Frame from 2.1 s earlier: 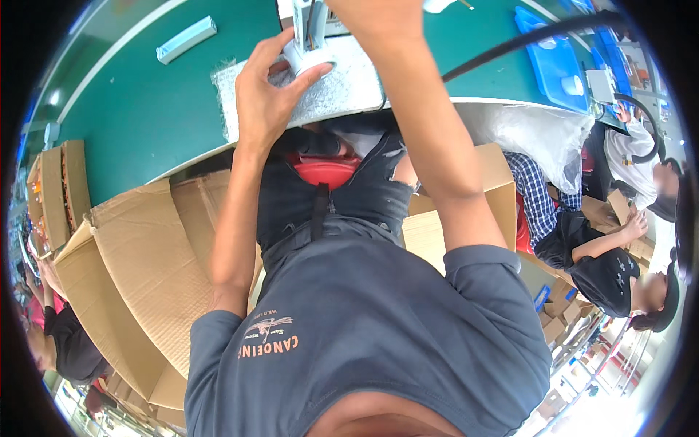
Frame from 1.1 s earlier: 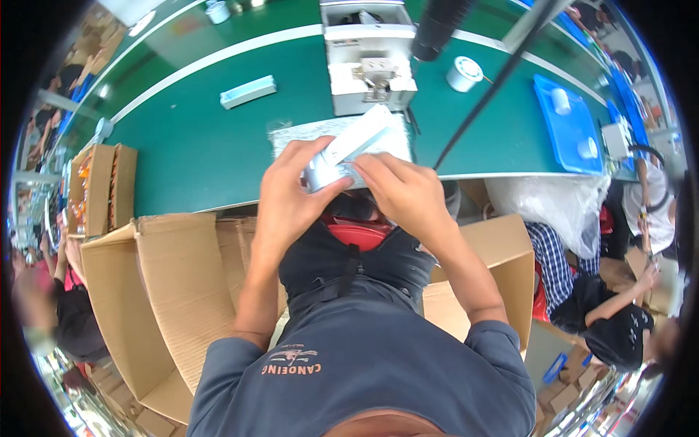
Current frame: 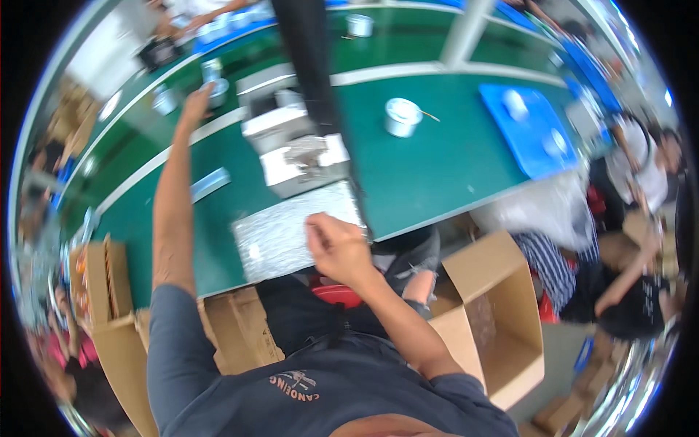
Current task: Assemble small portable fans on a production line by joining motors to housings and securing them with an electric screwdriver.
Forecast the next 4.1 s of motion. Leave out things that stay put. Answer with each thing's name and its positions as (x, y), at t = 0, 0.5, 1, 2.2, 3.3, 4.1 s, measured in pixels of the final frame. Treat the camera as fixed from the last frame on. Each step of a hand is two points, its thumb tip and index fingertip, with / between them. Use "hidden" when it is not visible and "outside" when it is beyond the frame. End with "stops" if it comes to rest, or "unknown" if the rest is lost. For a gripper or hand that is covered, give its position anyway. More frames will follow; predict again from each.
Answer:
light blue assembled fan: (214, 83) (161, 102) stops
light blue fan handle housing: (210, 184) (210, 184) (195, 183) (273, 255) (298, 198) (319, 205)
round light blue fan motor: (402, 116) (402, 116) (407, 113) (351, 277) (311, 226) (301, 225)
left hand: (221, 81)/(221, 87) (185, 99)/(187, 101) (214, 175)/(199, 173) (268, 263)/(264, 238) (321, 225)/(309, 186) (321, 236)/(304, 194)
right hand: (316, 227)/(316, 221) (457, 225)/(436, 217) (397, 119)/(418, 108) (400, 243)/(308, 253) (298, 203)/(293, 155) (313, 217)/(323, 167)

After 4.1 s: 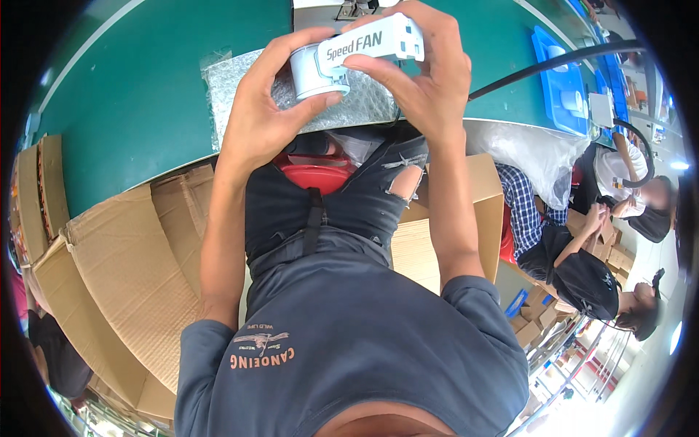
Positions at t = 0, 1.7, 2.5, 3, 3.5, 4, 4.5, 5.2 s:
light blue fan handle housing: (371, 44) (297, 30) (318, 11) (319, 16) (322, 15) (314, 15) (313, 9) (319, 19)
round light blue fan motor: (317, 72) (304, 69) (308, 60) (302, 60) (302, 58) (300, 60) (302, 56) (311, 59)
left hand: (336, 95)/(327, 35) (310, 88)/(293, 37) (320, 77)/(297, 28) (318, 79)/(297, 28) (320, 81)/(299, 26) (315, 76)/(292, 27) (312, 72)/(289, 24) (321, 77)/(302, 28)

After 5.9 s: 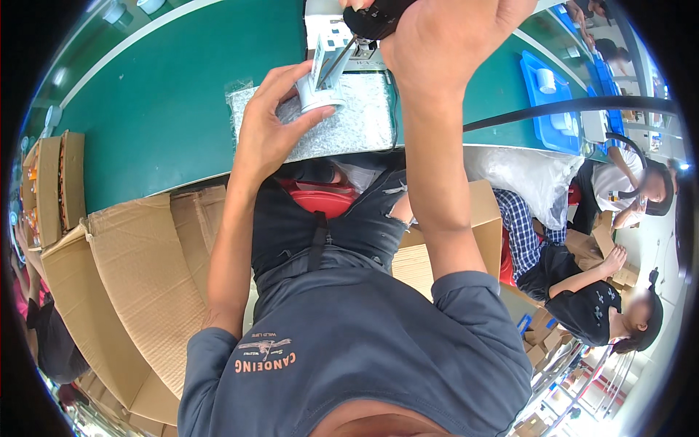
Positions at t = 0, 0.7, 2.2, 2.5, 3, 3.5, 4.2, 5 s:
light blue fan handle housing: (329, 57) (317, 54) (315, 51) (315, 51) (326, 47) (325, 45) (334, 50) (347, 137)
round light blue fan motor: (319, 94) (319, 89) (315, 83) (315, 83) (319, 88) (319, 88) (323, 89) (297, 138)
black electric screwdriver: (380, 15) (483, 1) (527, 35) (517, 40) (388, 10) (380, 11) (366, 3) hidden
left hand: (329, 110)/(313, 64) (331, 104)/(310, 63) (337, 114)/(334, 99) (333, 125)/(333, 110) (326, 104)/(306, 66) (327, 103)/(308, 63) (332, 105)/(317, 61) (312, 164)/(317, 117)

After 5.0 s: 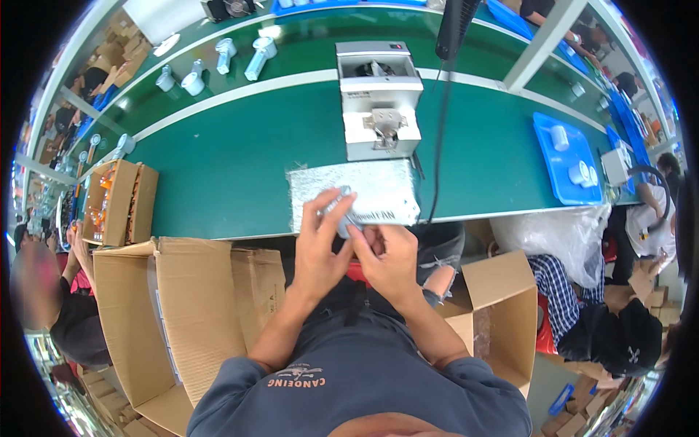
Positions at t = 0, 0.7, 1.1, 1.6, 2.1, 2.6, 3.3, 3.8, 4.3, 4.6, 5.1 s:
light blue fan handle housing: (380, 213) (316, 180) (258, 26) (285, 31) (224, 76) stops
round light blue fan motor: (341, 213) (345, 215) (278, 54) (274, 39) (234, 54) stops
left hand: (352, 234)/(353, 196) (331, 230)/(339, 196) (273, 52)/(275, 46) (266, 36)/(264, 33) (253, 258)/(247, 235) (175, 335)/(165, 329) (182, 299)/(162, 291) (186, 301)/(170, 292) (191, 298)/(172, 283) (203, 305)/(189, 285) unknown
right hand: (353, 232)/(363, 229) (335, 253)/(337, 243) (417, 217)/(425, 205) (562, 166)/(573, 156) (562, 141)/(575, 133) (567, 147)/(581, 136) (576, 151)/(583, 144) (582, 185)/(588, 154) (587, 159)/(605, 164) (596, 148)/(604, 150) (613, 165)/(622, 151)

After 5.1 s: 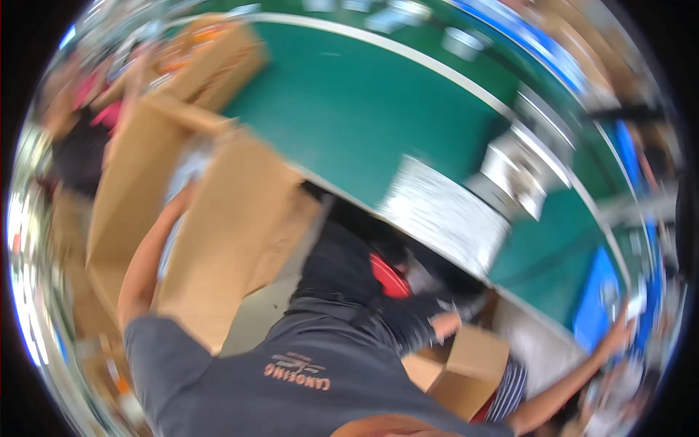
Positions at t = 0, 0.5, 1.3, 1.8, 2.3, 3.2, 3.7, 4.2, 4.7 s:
round light blue fan motor: hidden (602, 242) (564, 216) (560, 225) (559, 230) (554, 235) (521, 248) (531, 260) (548, 270)
round light blue fan motor: hidden (564, 246) (553, 247) (544, 253) (543, 256) (542, 259) (510, 230) (526, 231) (526, 231)
light blue fan handle housing: hidden hidden hidden hidden hidden hidden (143, 161) (440, 120) (438, 119)
light blue fan handle housing: hidden hidden hidden hidden hidden hidden (97, 162) (371, 76) (367, 91)
light blue fan handle housing: hidden hidden hidden hidden hidden hidden (119, 138) (386, 78) (391, 99)
right hand: (620, 308)/(632, 302) (588, 257)/(590, 249) (556, 233)/(570, 217) (553, 242)/(570, 227) (551, 244)/(567, 230) (543, 250)/(565, 232) (501, 248)/(530, 227) (509, 259)/(548, 237) (543, 272)/(566, 270)

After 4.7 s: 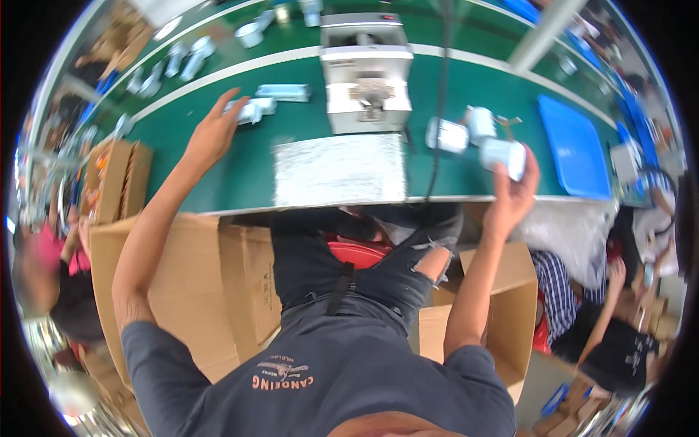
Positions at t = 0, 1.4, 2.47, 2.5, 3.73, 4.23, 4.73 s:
round light blue fan motor: (502, 157) (364, 186) (341, 166) (342, 166) (332, 167) (336, 178) (337, 165)
light blue fan handle housing: (242, 113) (235, 154) stops
light blue fan handle housing: (260, 106) (310, 153) (358, 110) (362, 113) (349, 138) (352, 145) (349, 131)
left hand: (235, 122)/(245, 100) (314, 169)/(325, 135) (340, 146)/(341, 107) (337, 147)/(328, 106) (349, 183)/(341, 142) (352, 186)/(338, 149) (352, 178)/(339, 142)
right hand: (498, 163)/(523, 146) (377, 203)/(348, 166) (336, 143)/(357, 113) (337, 142)/(358, 114) (333, 164)/(344, 130) (392, 76)/(409, 52) unknown

